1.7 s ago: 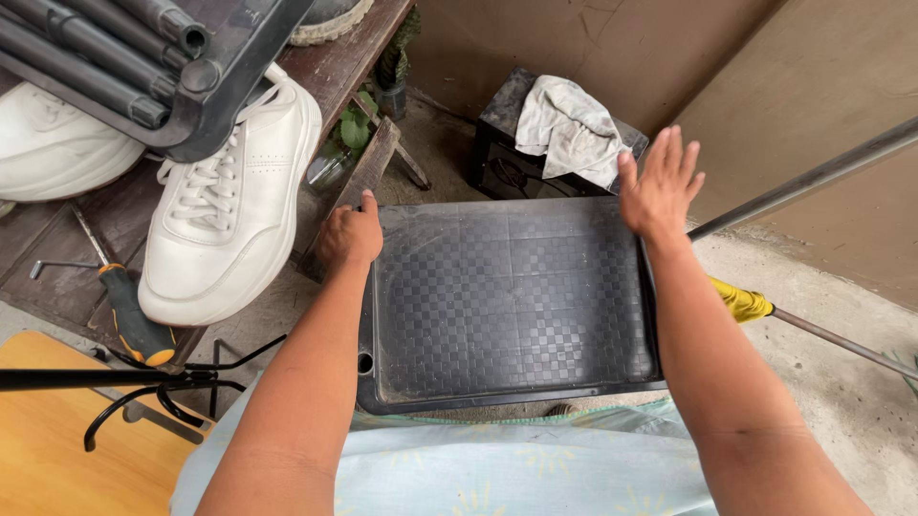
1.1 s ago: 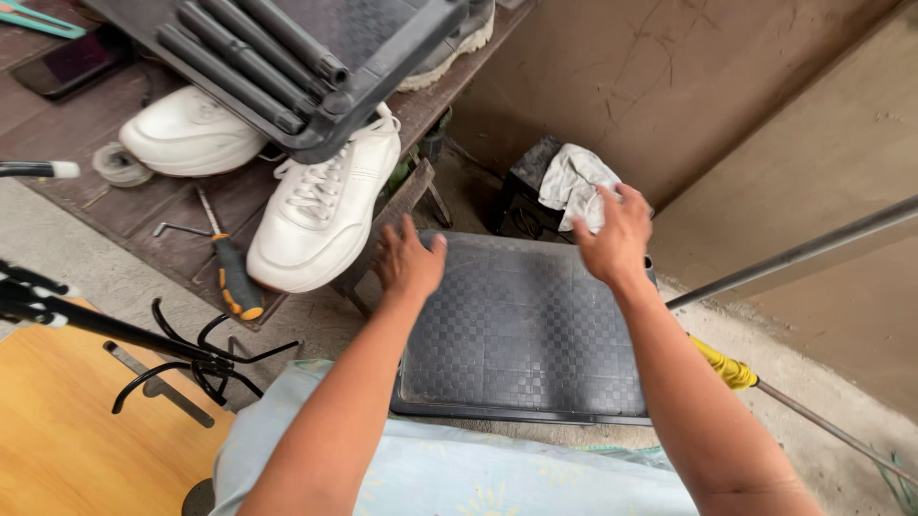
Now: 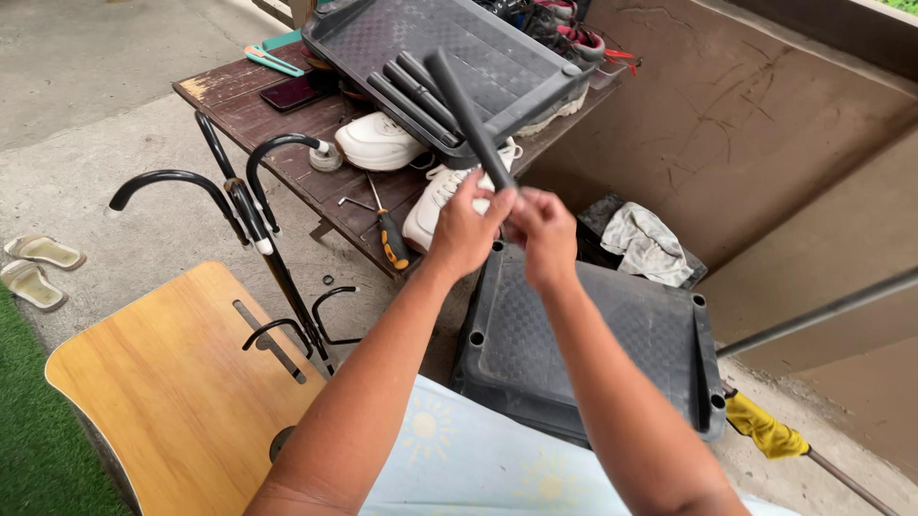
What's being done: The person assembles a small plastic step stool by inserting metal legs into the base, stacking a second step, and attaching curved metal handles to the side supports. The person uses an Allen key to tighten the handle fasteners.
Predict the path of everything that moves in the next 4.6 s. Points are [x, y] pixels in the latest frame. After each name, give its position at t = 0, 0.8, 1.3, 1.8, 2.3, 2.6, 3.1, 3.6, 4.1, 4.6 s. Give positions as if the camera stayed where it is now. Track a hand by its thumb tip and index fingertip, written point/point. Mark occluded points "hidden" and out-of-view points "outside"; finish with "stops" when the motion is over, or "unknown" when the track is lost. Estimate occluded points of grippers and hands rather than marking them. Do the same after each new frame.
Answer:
dark gray tube: [470, 122] [525, 315] [517, 304] [499, 313] [501, 315] [508, 304] [511, 300] [507, 310] stops
dark gray tube: [427, 83] [427, 83] [427, 83] [427, 83] [427, 83] [427, 83] [473, 98] [511, 111] [538, 210] [525, 226]
left hand: [507, 196]/[484, 175] [507, 345]/[502, 323] [495, 340]/[497, 317] [517, 328]/[503, 315] [515, 332]/[500, 309] [524, 315]/[511, 294] [539, 297]/[526, 275] [486, 270]/[516, 273] [510, 254]/[507, 223] [514, 254]/[513, 240]
right hand: [519, 203]/[519, 198] [528, 309]/[541, 274] [517, 296]/[534, 272] [492, 277]/[516, 286] [501, 285]/[518, 293] [482, 261]/[507, 260] unknown

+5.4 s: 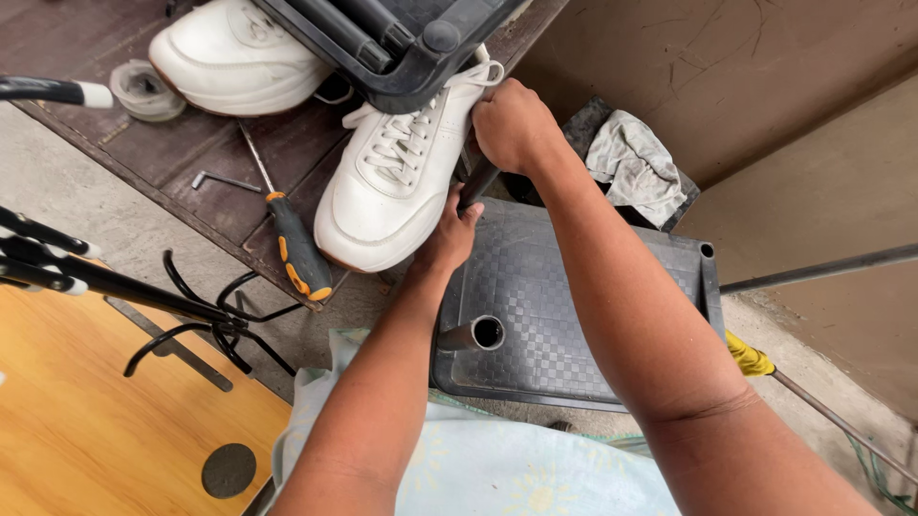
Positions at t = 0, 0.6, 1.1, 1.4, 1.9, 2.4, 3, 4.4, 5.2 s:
dark gray tube: [376, 20] [376, 20] [376, 20] outside [532, 67] [757, 297] [794, 345] [832, 391] [832, 391]
dark gray tube: [344, 32] [344, 32] [344, 32] [344, 32] [344, 32] hidden hidden hidden outside
left hand: [480, 205]/[462, 185] [462, 232]/[450, 188] [509, 215]/[533, 220] [534, 241]/[565, 241] [557, 284]/[549, 243] [734, 360]/[718, 299] [825, 374]/[814, 342] [703, 311]/[691, 271] [499, 233]/[494, 231]
right hand: [487, 111]/[479, 135] [492, 93]/[490, 102] [508, 12]/outside [352, 9]/outside [514, 48]/[537, 48] [703, 345]/[715, 331] [704, 358]/[715, 338] [749, 262]/[771, 251] [304, 17]/outside

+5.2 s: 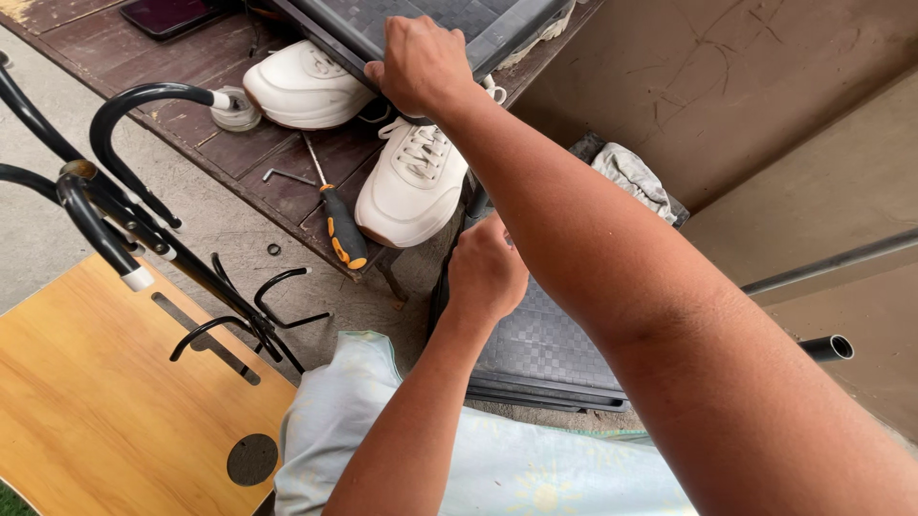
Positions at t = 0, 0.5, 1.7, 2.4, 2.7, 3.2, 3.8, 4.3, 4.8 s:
black plastic shelf tray: [430, 26] [430, 26] [430, 26] [430, 26] [430, 26] [430, 26] outside outside outside
dark gray tube: [351, 36] [506, 37] [727, 230] [729, 249] [730, 256] [716, 261] [746, 247] stops
left hand: [523, 231]/[518, 231] [537, 233]/[521, 214] [724, 259]/[719, 240] [897, 222]/[872, 168] [839, 215]/[802, 175] [818, 230]/[796, 189] [446, 34]/[406, 2] [367, 67]/[334, 76] outside
right hand: [370, 67]/[399, 48] [504, 64]/[514, 50] [713, 281]/[714, 255] [702, 269]/[708, 256] [695, 267]/[701, 262] [696, 270]/[702, 258] [802, 246]/[802, 227] [542, 183]/[536, 169] [606, 109]/[598, 83]

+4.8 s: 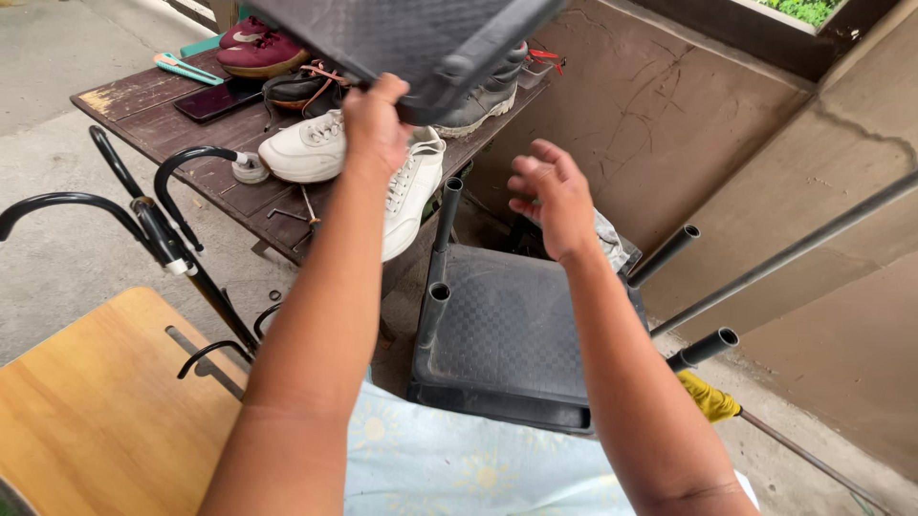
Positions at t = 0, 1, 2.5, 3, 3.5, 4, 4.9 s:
black plastic shelf tray: [402, 29] [673, 204] [605, 247] [604, 255] [605, 257] [607, 266] [596, 247]
left hand: [401, 79]/[391, 72] [477, 120]/[486, 141] [460, 225]/[457, 233] [453, 245]/[466, 251] [450, 243]/[461, 249] [461, 240]/[437, 245] [478, 140]/[457, 100]
right hand: [534, 164]/[532, 146] [875, 234]/[827, 243] [790, 300]/[763, 276] [778, 306]/[748, 300] [775, 310]/[741, 304] [767, 296]/[752, 317] [696, 193]/[735, 174]

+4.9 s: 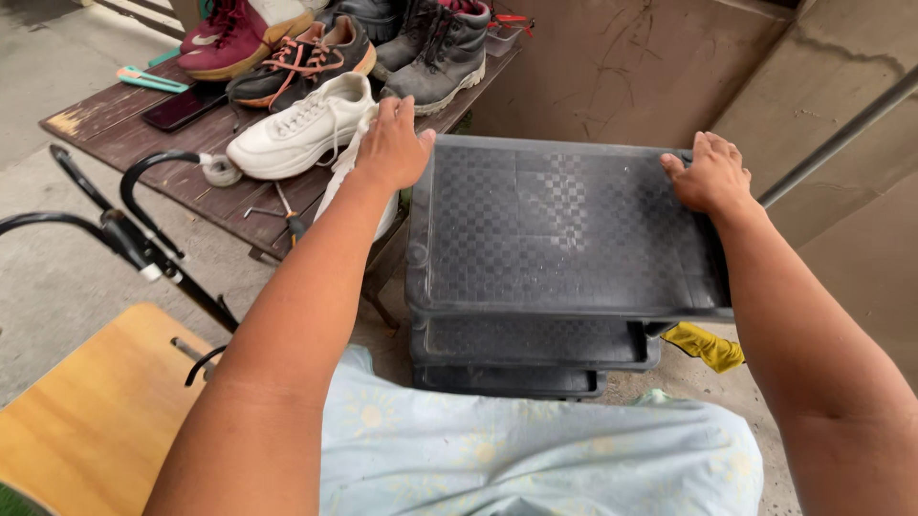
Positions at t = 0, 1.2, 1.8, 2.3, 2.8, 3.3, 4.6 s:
black plastic tiered rack: [531, 344] [531, 344] [531, 344] [538, 354] [544, 362] [535, 328] [526, 344]
black plastic shelf tray: [567, 226] [564, 250] [559, 238] [564, 232] [574, 237] [568, 223] [564, 244]
dark gray tube: hidden hidden hidden [438, 352] [439, 373] [456, 304] [437, 330]
dark gray tube: [657, 328] hidden hidden [675, 341] [681, 352] [666, 331] [649, 330]
left hand: [433, 134]/[407, 96] [494, 268]/[461, 212] [463, 260]/[434, 214] [423, 227]/[415, 217] [424, 230]/[440, 233] [430, 202]/[442, 205] [411, 238]/[427, 236]
right hand: [665, 158]/[704, 134] [695, 169]/[727, 141] [715, 233]/[735, 213] [740, 249]/[718, 252] [761, 269]/[720, 261] [744, 263]/[715, 254] [754, 271]/[713, 248]

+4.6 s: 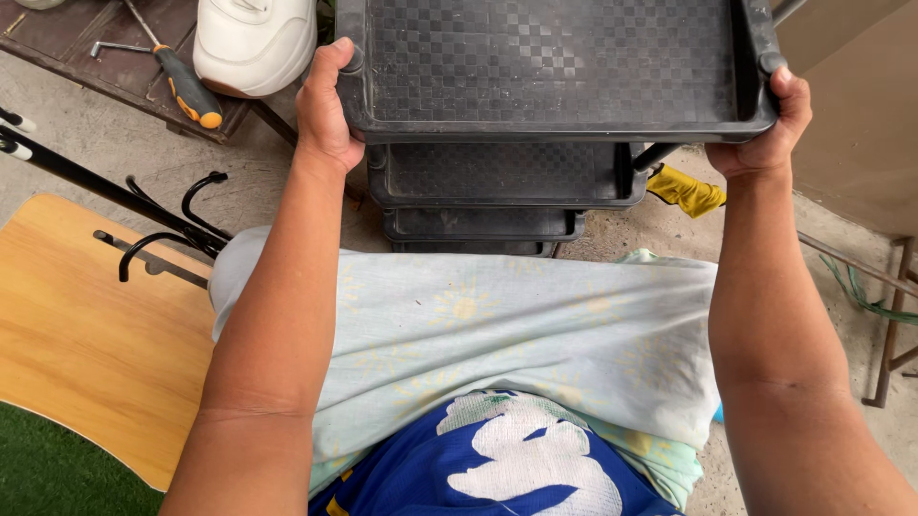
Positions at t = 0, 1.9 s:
black plastic tiered rack: [502, 183] [526, 102]
black plastic shelf tray: [552, 43] [667, 6]
dark gray tube: [653, 156] [662, 116]
left hand: [340, 47]/[365, 47] [437, 9]/outside

